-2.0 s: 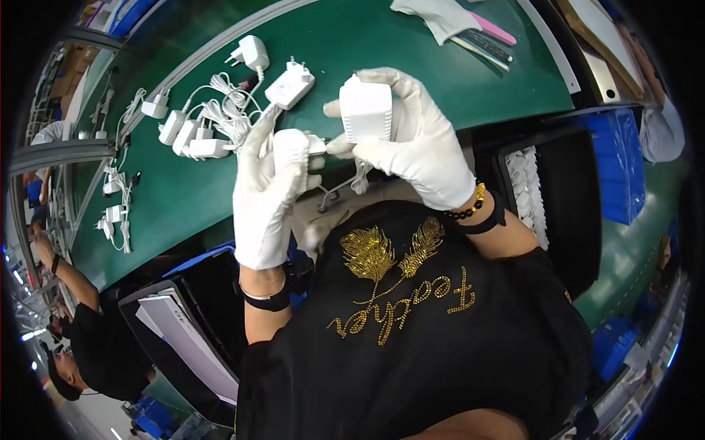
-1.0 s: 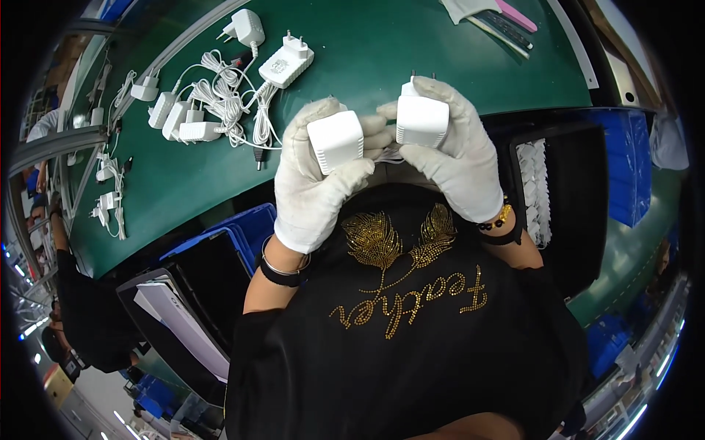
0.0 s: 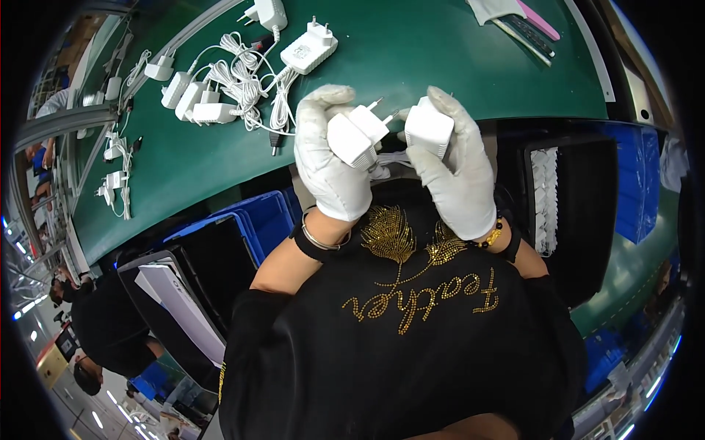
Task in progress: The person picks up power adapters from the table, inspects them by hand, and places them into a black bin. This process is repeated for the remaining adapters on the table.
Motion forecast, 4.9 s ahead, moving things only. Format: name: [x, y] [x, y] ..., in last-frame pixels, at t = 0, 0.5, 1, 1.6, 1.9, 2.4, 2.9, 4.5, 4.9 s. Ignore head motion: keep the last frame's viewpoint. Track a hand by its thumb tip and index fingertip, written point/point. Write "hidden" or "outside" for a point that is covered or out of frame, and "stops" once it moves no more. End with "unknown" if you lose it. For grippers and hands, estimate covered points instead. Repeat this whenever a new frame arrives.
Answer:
white power adapter with cable: [356, 136] [452, 90] [531, 127] [632, 195] [547, 162] hidden hidden hidden hidden
white power adapter with cable: [428, 128] [496, 85] [557, 112] [640, 194] hidden hidden hidden hidden hidden
white power adapter with cable: [308, 49] [308, 49] [238, 11] [305, 51] [217, 18] [171, 74] [203, 91] hidden [332, 81]
white power adapter with cable: [269, 12] [269, 12] [269, 12] [269, 12] [269, 12] [269, 12] [263, 17] outside [405, 70]
left hand: [317, 106]/[355, 94] [372, 74]/[349, 24] [275, 20]/outside [314, 63]/[293, 29] [244, 36]/[215, 9] [164, 102]/[164, 68] [228, 97]/[211, 80] unknown
right hand: [406, 159]/[425, 92] [532, 101]/[472, 34] [580, 113]/[526, 77] [632, 191]/[643, 174] [548, 171]/[545, 159] [509, 174]/[508, 172] [275, 21]/[274, 8] outside [396, 108]/[396, 38]

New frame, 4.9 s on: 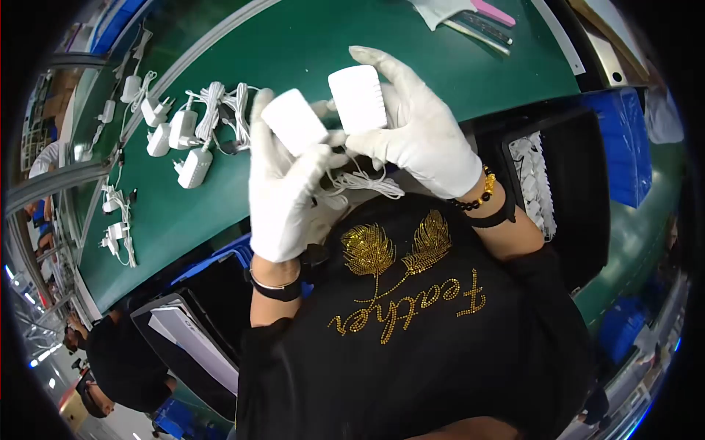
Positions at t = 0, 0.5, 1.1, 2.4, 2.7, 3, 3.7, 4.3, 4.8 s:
white power adapter with cable: [294, 122] [331, 143] [334, 147] [434, 69] [451, 98] [448, 122] [415, 157] [412, 161] [403, 165]
white power adapter with cable: [358, 99] [380, 130] [391, 136] [459, 38] [481, 72] [475, 94] [430, 123] [428, 127] [423, 130]
white power adapter with cable: hidden hidden hidden hidden hidden [203, 80] [287, 50] stops
left hand: [326, 140]/[277, 89] [367, 171]/[313, 110] [366, 177]/[319, 120] [132, 123]/[120, 118] [50, 111]/[48, 103] [241, 69]/[225, 45] [409, 80]/[414, 83] [395, 93]/[416, 89] [384, 94]/[413, 86]
right hand: [355, 137]/[349, 66] [373, 162]/[369, 96] [382, 171]/[372, 111] [482, 27]/[404, 10] [509, 59]/[427, 35] [505, 78]/[421, 59] [462, 108]/[402, 126] [463, 108]/[390, 133] [463, 109]/[380, 149]

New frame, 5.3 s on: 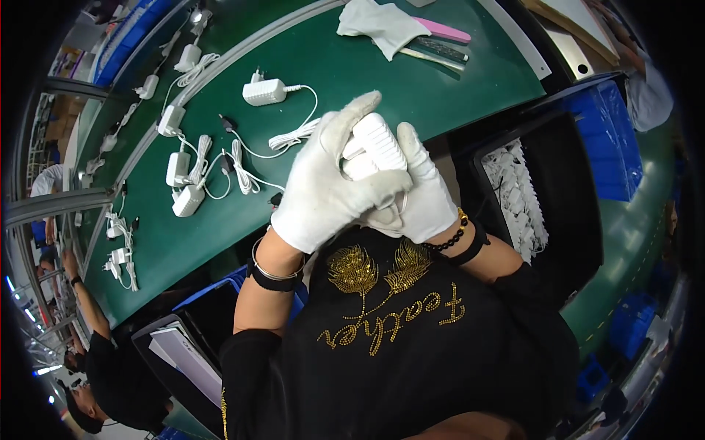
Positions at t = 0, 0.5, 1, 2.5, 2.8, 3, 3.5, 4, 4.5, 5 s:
white power adapter with cable: [361, 168] [404, 137] [436, 115] [462, 123] [509, 105] [646, 152] [507, 160] hidden hidden hidden
white power adapter with cable: [264, 91] [264, 91] [264, 91] [264, 91] [264, 91] [264, 91] [255, 92] [163, 137] [207, 166] [232, 157]
white power adapter with cable: [171, 120] [171, 120] [171, 120] [171, 120] [171, 120] [171, 120] [171, 120] [171, 120] [203, 71] [255, 50]
left hand: [395, 161]/[374, 102] [394, 171]/[372, 85] unknown
right hand: [413, 117]/[345, 151] [388, 108]/[337, 118] [456, 104]/[433, 89] [473, 115]/[456, 100] [537, 112]/[498, 75] [644, 144]/[631, 100] [511, 170]/[504, 159] [472, 176]/[467, 173] [219, 68]/[191, 58] [299, 11]/[284, 2]

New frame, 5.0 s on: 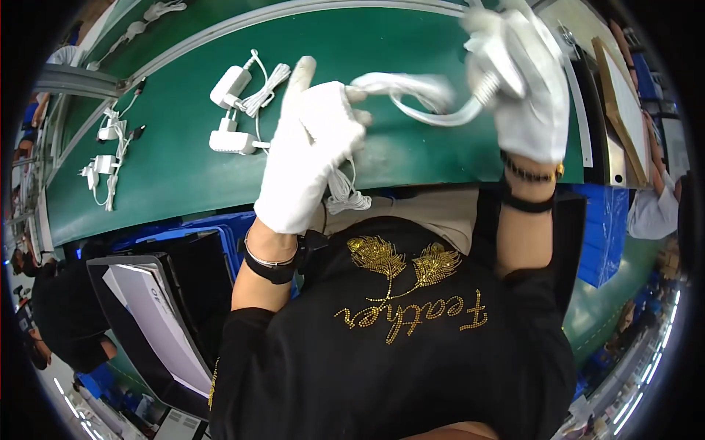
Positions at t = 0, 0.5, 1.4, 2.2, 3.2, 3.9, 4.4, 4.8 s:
white power adapter with cable: [328, 113] [386, 152] [374, 140] [479, 109] [529, 178] [480, 191] [464, 182] [415, 149]
white power adapter with cable: [498, 57] [457, 143] [418, 163] [490, 109] [539, 164] [489, 173] [465, 159] [420, 145]
white power adapter with cable: hidden hidden hidden hidden outside [385, 75] stops
left hand: [358, 119]/[321, 68] [418, 184]/[394, 113] [417, 171]/[392, 109] outside outside [502, 163]/[494, 152] [480, 156]/[479, 133] [399, 105]/[443, 109]
right hand: [503, 34]/[482, 8] [455, 158]/[459, 114] [418, 186]/[437, 132] [527, 120]/[485, 86] [580, 177]/[537, 140] [536, 191]/[494, 170] [516, 168]/[482, 147] [508, 130]/[507, 121]

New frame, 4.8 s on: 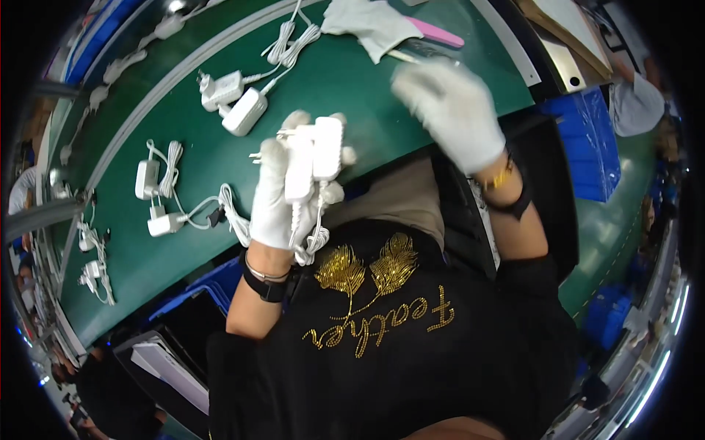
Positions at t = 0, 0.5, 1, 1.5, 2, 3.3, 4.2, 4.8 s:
white power adapter with cable: [300, 165] [309, 183] [319, 193] [332, 174] [311, 168] [328, 170] stops
white power adapter with cable: [327, 148] [339, 168] [351, 183] [363, 171] [346, 178] [356, 193] stops
left hand: [248, 141]/[308, 113] [263, 151]/[339, 131] [292, 147]/[355, 144] [294, 126]/[366, 144] [290, 136]/[344, 128] [307, 140]/[365, 151] [310, 138]/[364, 152] [313, 138]/[366, 154]
right hand: [401, 93]/[399, 83] [400, 56]/[392, 44] [383, 104]/[371, 55] [340, 193]/[310, 119] [392, 86]/[396, 52] [355, 142]/[333, 133] [366, 147]/[352, 140] [367, 148]/[353, 140]

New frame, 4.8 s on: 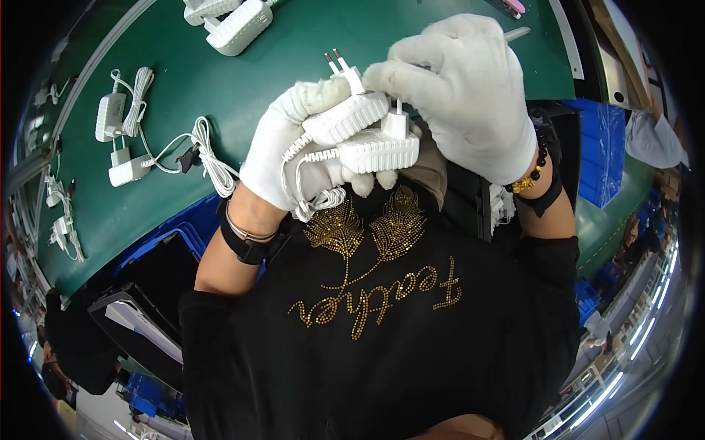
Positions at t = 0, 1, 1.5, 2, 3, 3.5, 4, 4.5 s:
white power adapter with cable: [346, 117] [341, 111] [341, 109] [370, 145] hidden hidden hidden hidden
left hand: [326, 68]/[394, 100] [320, 67]/[398, 97] [312, 66]/[393, 80] [413, 174]/[371, 55] [452, 141]/[452, 108] [363, 30]/[385, 26] [491, 288]/[477, 284] [537, 317]/[587, 301]
right hand: [403, 93]/[386, 80] [407, 49]/[397, 31] [422, 4]/outside [441, 105]/[390, 73] [455, 160]/[475, 134] [522, 193]/[552, 134] [594, 195]/[606, 195] [598, 315]/[606, 319]

